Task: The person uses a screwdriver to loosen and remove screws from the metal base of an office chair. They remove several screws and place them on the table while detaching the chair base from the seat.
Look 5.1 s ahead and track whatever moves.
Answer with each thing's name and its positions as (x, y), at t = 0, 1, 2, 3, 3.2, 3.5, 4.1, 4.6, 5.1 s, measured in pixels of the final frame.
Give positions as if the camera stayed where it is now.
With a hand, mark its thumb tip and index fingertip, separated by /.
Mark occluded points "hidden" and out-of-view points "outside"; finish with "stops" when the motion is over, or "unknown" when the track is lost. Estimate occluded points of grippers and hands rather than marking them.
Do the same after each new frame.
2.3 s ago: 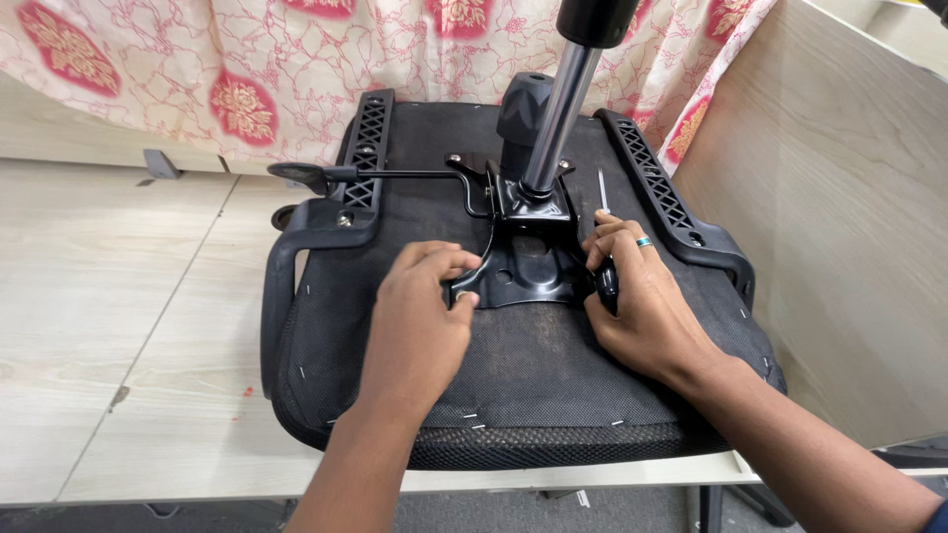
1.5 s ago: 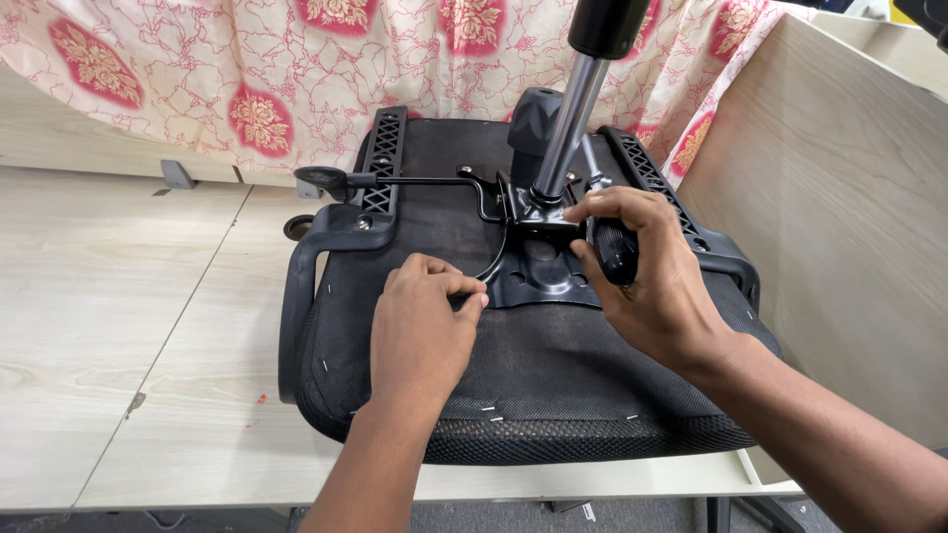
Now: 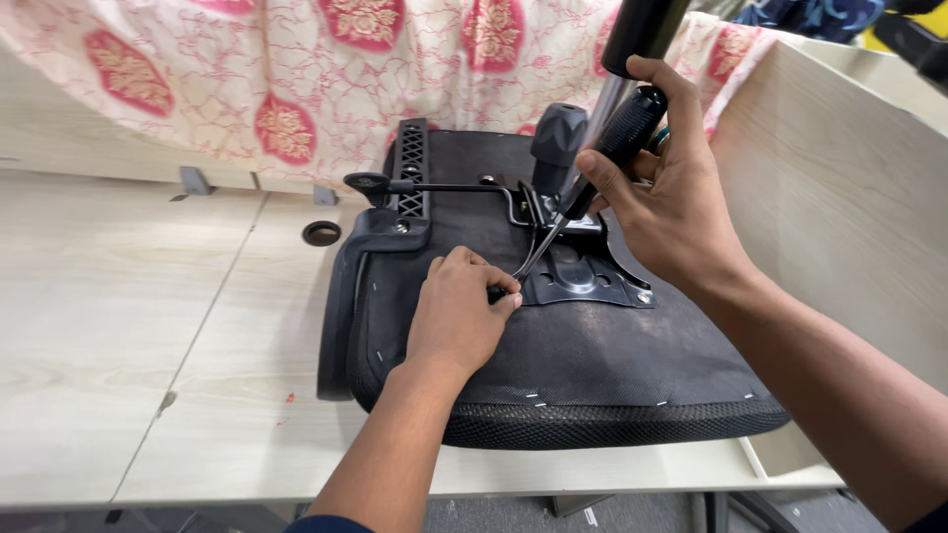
black-handled screwdriver: (595, 175) (585, 180) (553, 185) (563, 188) (575, 188) (571, 187) (557, 196) (528, 198) (540, 214)
left hand: (518, 302)/(513, 295) (516, 290)/(506, 287) (512, 295)/(503, 288) (509, 297)/(502, 292) (510, 295)/(505, 290) (513, 296)/(504, 288) (500, 300)/(493, 296) stops
right hand: (583, 161)/(631, 67) (569, 174)/(604, 83) (533, 178)/(559, 94) (560, 161)/(569, 109) (581, 143)/(576, 92) (588, 140)/(580, 112) (568, 153)/(564, 124) (535, 150)/(528, 111) (527, 176)/(517, 122)

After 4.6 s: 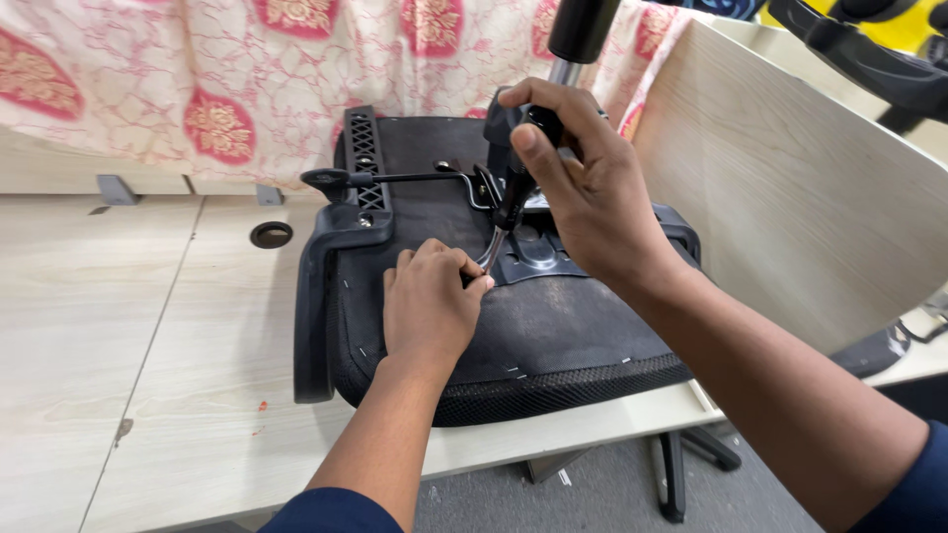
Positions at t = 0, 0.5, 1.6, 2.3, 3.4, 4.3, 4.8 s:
black-handled screwdriver: (517, 185) (530, 200) (563, 190) (541, 188) (517, 186) (515, 195) (523, 189)
right hand: (523, 140)/(512, 103) (518, 165)/(504, 114) (573, 149)/(553, 87) (541, 143)/(527, 97) (522, 142)/(519, 103) (500, 140)/(498, 103) (513, 134)/(500, 90)

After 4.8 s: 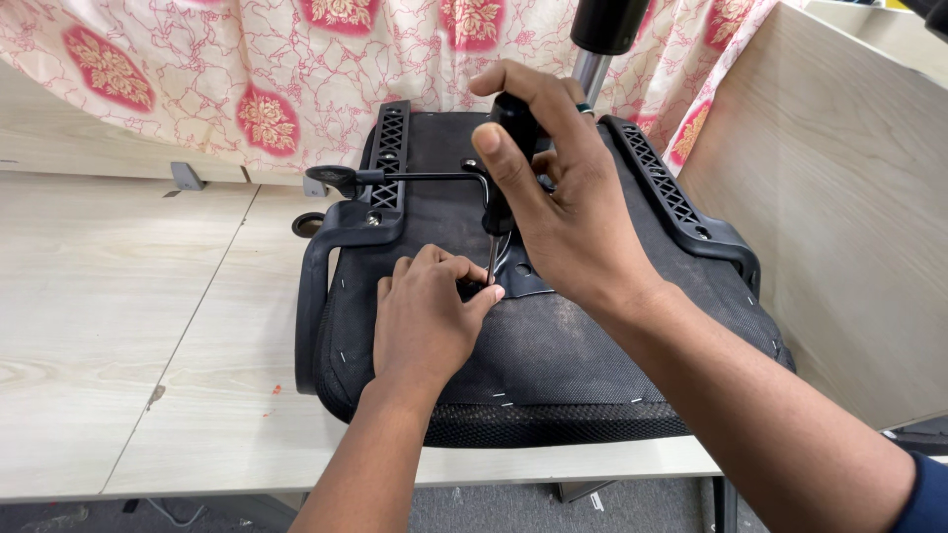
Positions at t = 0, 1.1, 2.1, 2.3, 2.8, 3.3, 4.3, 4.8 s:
black-handled screwdriver: (499, 195) (527, 188) (537, 185) (524, 191) (518, 189) (521, 190) (529, 189) (517, 191)
right hand: (484, 134)/(476, 83) (549, 124)/(521, 82) (573, 115)/(532, 91) (545, 128)/(525, 97) (523, 122)/(507, 93) (529, 130)/(512, 86) (543, 123)/(525, 70) (529, 138)/(502, 102)

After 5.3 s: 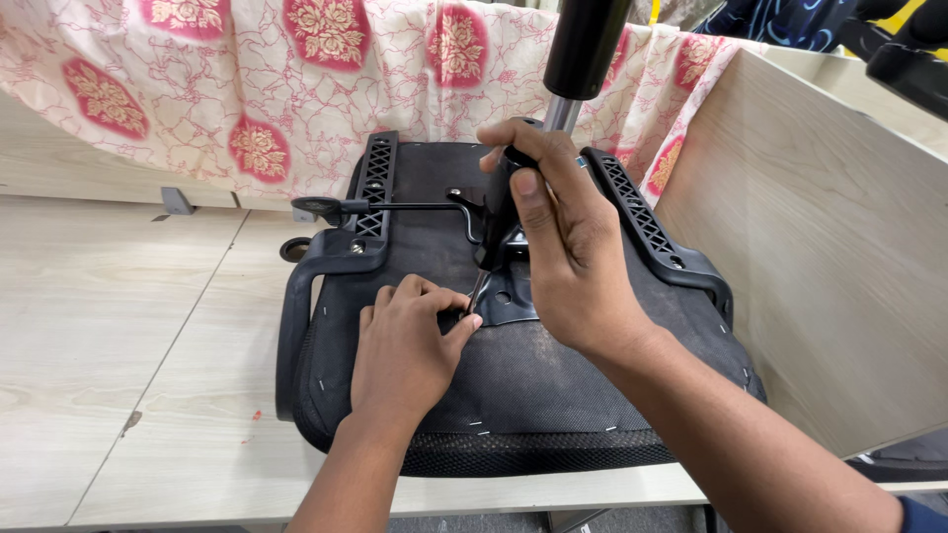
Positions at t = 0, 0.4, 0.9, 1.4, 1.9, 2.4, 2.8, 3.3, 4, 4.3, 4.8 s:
black-handled screwdriver: (499, 222) (491, 228) (510, 222) (517, 228) (525, 223) (525, 224) (527, 228) (532, 230) (529, 225) (507, 219) (503, 221)
left hand: (473, 327)/(463, 311) (474, 326)/(465, 310) (474, 326)/(465, 310) (475, 324)/(464, 315) (475, 324)/(466, 312) (476, 325)/(464, 319) (476, 323)/(464, 317) (476, 324)/(464, 321) (475, 325)/(470, 294) stops
right hand: (518, 169)/(487, 132) (513, 172)/(474, 149) (539, 162)/(501, 137) (536, 173)/(521, 135) (547, 181)/(536, 145) (543, 173)/(526, 130) (549, 186)/(532, 139) (556, 178)/(537, 127) (555, 180)/(547, 140) (521, 174)/(513, 123) (513, 172)/(492, 133)

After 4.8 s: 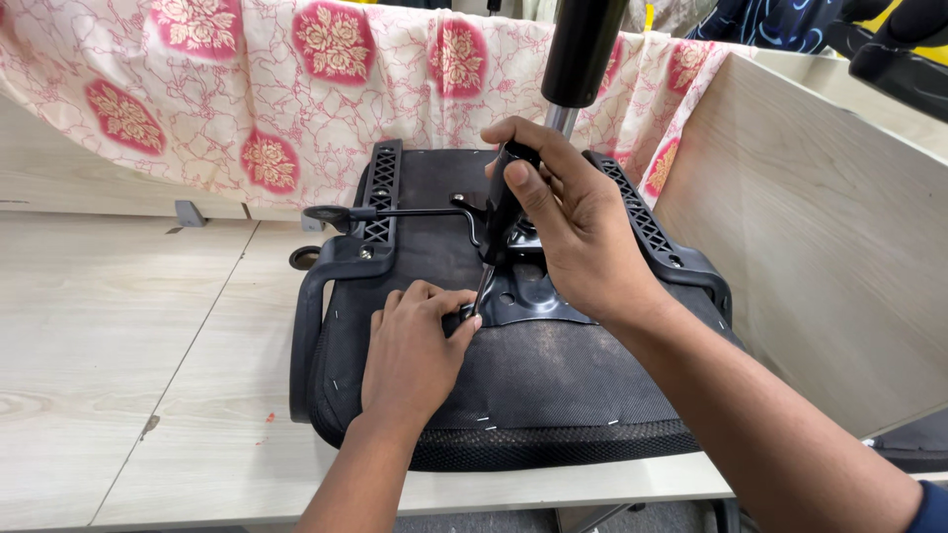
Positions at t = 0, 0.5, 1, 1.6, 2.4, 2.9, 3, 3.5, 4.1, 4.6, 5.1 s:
black-handled screwdriver: (501, 219) (507, 222) (513, 224) (526, 223) (521, 229) (524, 229) (525, 230) (522, 227) (513, 230) (518, 219) (531, 212)
left hand: (475, 324)/(472, 295) (476, 321)/(471, 306) (480, 323)/(473, 312) (482, 323)/(473, 310) (481, 323)/(468, 313) (482, 323)/(465, 313) (481, 324)/(464, 314) (476, 323)/(469, 310) (476, 323)/(465, 321) (480, 319)/(465, 317) (485, 325)/(470, 313)
right hand: (510, 171)/(490, 134) (518, 173)/(499, 130) (527, 171)/(509, 135) (558, 159)/(529, 137) (539, 171)/(533, 132) (535, 180)/(544, 142) (536, 171)/(541, 133) (546, 158)/(531, 134) (521, 178)/(507, 157) (513, 177)/(513, 138) (554, 140)/(525, 124)

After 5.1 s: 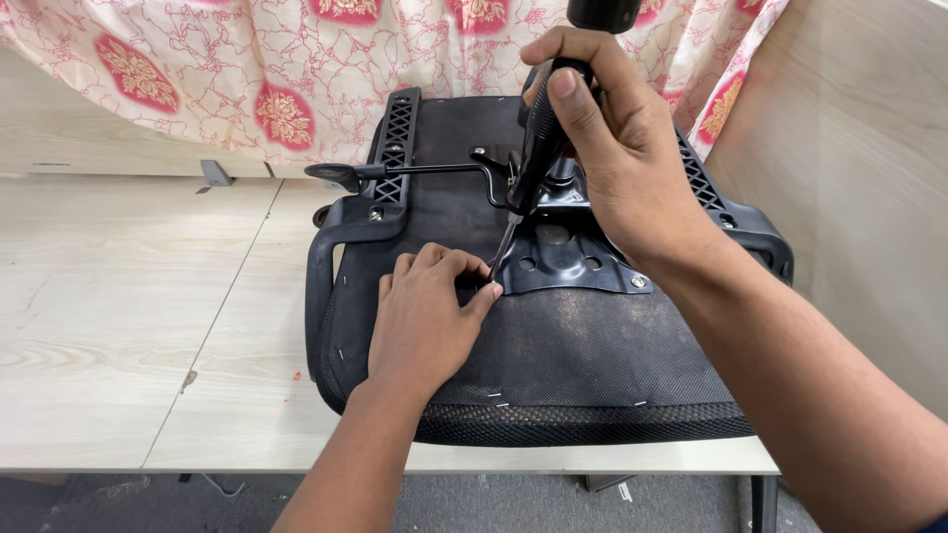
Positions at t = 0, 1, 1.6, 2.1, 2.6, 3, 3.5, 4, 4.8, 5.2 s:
black-handled screwdriver: (535, 166) (520, 177) (514, 173) (517, 170) (508, 167) (516, 169) (520, 179) (526, 178) (509, 176) (508, 178)
right hand: (559, 76)/(528, 60) (536, 101)/(513, 72) (528, 103)/(508, 45) (536, 105)/(511, 64) (522, 82)/(501, 49) (535, 83)/(516, 39) (542, 100)/(535, 55) (530, 99)/(538, 54) (525, 102)/(512, 59) (543, 113)/(522, 64)

